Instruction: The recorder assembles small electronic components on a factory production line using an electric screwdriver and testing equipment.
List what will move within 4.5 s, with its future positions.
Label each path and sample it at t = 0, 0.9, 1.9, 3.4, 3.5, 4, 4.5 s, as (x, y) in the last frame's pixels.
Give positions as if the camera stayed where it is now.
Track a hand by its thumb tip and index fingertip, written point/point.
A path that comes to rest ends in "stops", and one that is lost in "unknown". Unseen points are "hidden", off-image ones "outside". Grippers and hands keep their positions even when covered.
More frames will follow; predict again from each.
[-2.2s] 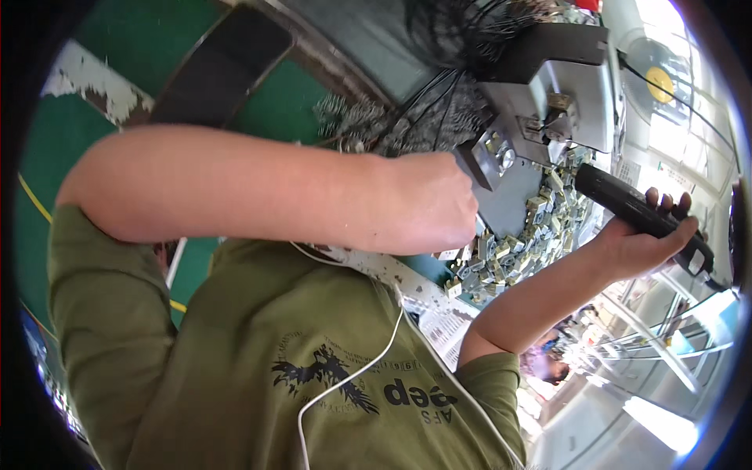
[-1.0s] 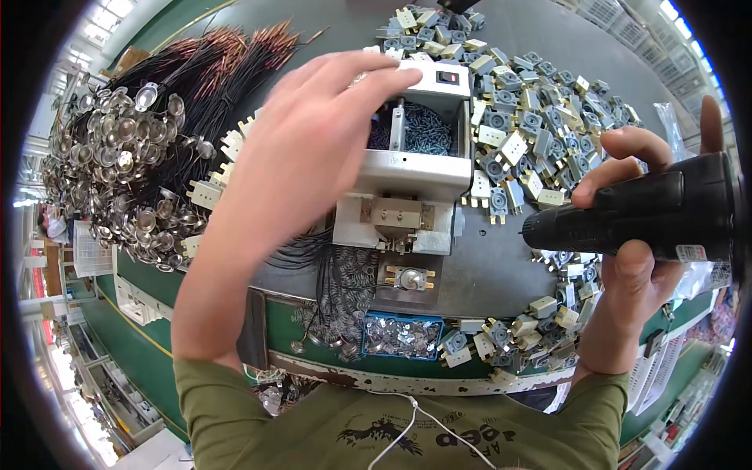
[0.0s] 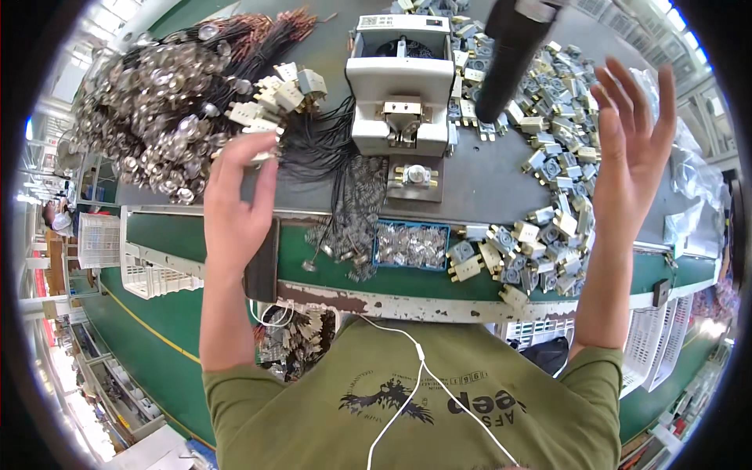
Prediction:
left hand: (272, 160)/(271, 137) (286, 258)/(262, 225) (246, 230)/(233, 203) (357, 275)/(367, 259) (354, 283)/(361, 267) (345, 283)/(349, 273) (354, 285)/(361, 276)
right hand: (605, 109)/(655, 66) (589, 261)/(635, 222) unknown

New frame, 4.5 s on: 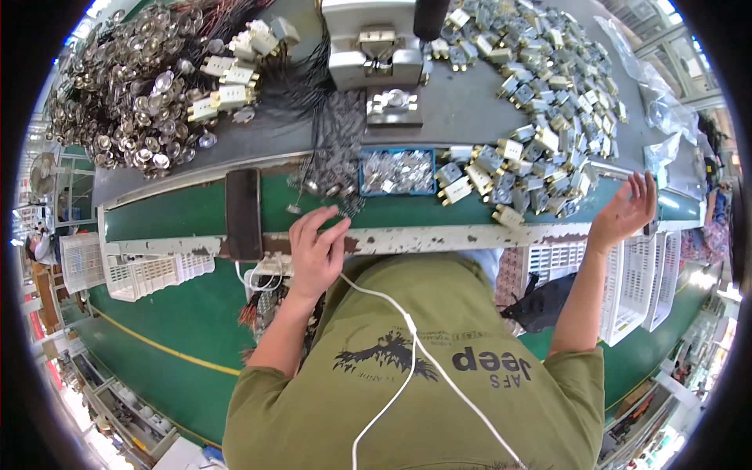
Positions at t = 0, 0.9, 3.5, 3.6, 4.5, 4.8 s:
left hand: (342, 233)/(349, 219) (330, 298)/(342, 274) (371, 308)/(374, 304) (374, 305)/(377, 301) (290, 43)/(288, 24) outside
right hand: (630, 183)/(649, 176) (656, 52)/(656, 32) (698, 96)/(698, 93) (698, 92)/(698, 89) outside outside

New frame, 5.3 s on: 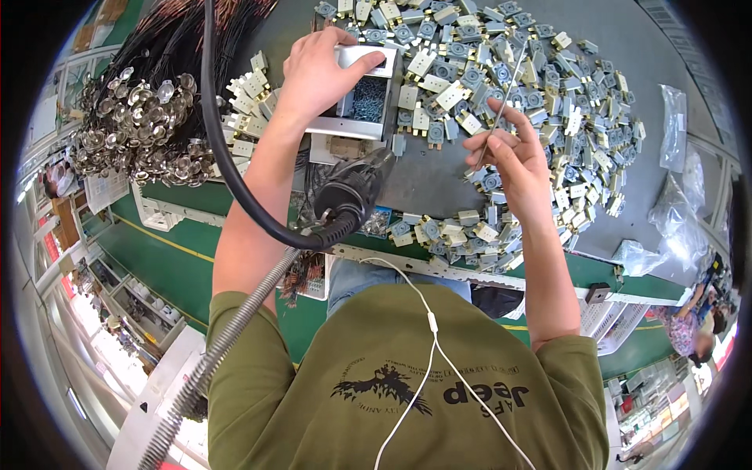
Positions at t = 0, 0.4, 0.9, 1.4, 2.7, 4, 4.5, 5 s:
thin metal rod: (502, 106) (503, 99) (498, 99) (532, 143) (416, 128) (409, 141) (400, 138) (404, 125)
left hand: (375, 60)/(345, 41) (378, 66)/(359, 43) (362, 56)/(357, 34) (362, 40)/(356, 38) (354, 32)/(346, 34) stops
right hand: (491, 137)/(487, 100) (491, 127)/(488, 97) (489, 128)/(494, 93) (522, 120)/(502, 93) (403, 127)/(393, 113) (403, 144)/(392, 121) (398, 148)/(387, 124) (405, 143)/(397, 121)

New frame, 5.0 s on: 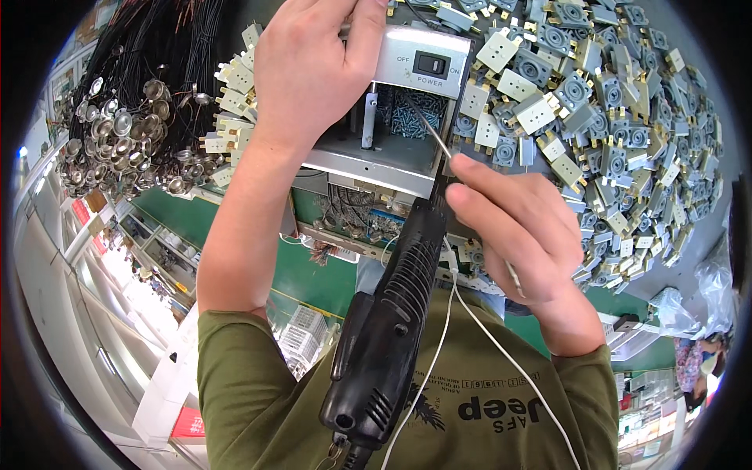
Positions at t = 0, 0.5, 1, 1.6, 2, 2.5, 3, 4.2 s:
thin metal rod: (468, 182) (480, 174) (464, 187) (416, 221) (396, 235) hidden hidden (377, 224)
left hand: outside outside/(386, 1) (351, 9)/(328, 29) (349, 3)/(339, 2) outside outside outside outside
right hand: (465, 203)/(457, 185) (513, 230)/(500, 215) (495, 286)/(472, 236) (435, 268)/(430, 259) (407, 267)/(403, 262) (431, 276)/(427, 269) (401, 273)/(396, 265) (376, 250)/(363, 246)

